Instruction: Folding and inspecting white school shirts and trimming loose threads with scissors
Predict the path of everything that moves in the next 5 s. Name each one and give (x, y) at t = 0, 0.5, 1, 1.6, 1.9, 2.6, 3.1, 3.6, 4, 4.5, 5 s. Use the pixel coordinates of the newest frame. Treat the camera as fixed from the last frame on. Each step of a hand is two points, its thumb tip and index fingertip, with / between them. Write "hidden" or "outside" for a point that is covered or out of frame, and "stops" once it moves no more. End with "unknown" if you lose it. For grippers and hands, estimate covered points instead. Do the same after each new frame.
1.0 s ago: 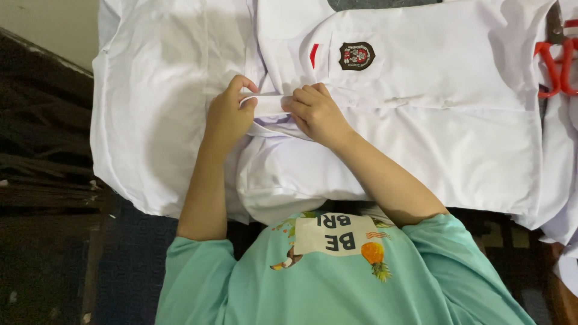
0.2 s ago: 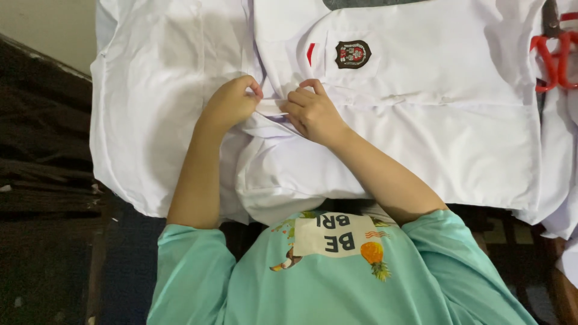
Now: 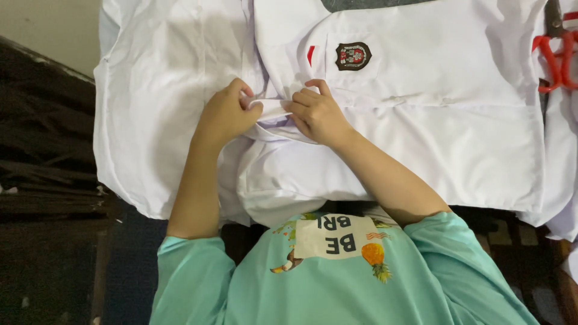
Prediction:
white school shirt with pocket badge: (388, 107) (387, 107) (382, 107) (382, 107) (380, 107) stops
left hand: (260, 109)/(250, 102) (255, 122)/(246, 115) (249, 120)/(250, 113) (255, 121)/(244, 127) (244, 117)/(251, 119) (235, 101)/(247, 96) (255, 116)/(251, 106) (261, 117)/(261, 115) (253, 103)/(260, 108) (235, 96)/(243, 94) (219, 87)/(225, 81)
right hand: (288, 113)/(292, 113) (276, 120)/(277, 115) (281, 113)/(281, 113) (279, 146)/(279, 131) (294, 136)/(275, 130) (289, 149)/(276, 126) (298, 118)/(295, 97) (291, 116)/(296, 92) (289, 115)/(296, 91) (272, 143)/(286, 128) (272, 133)/(289, 130)

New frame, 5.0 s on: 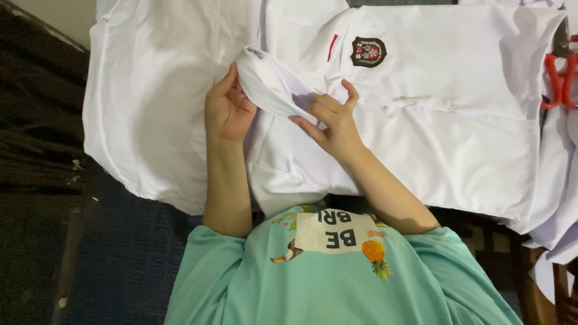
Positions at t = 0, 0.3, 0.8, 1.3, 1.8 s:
left hand: (233, 65)/(240, 60) (242, 79)/(243, 52) (267, 94)/(281, 99) (259, 76)/(261, 80) (289, 109)/(284, 107)
right hand: (288, 119)/(306, 118) (298, 121)/(308, 116) (310, 109)/(310, 113) (311, 110)/(317, 110) (304, 115)/(310, 101)

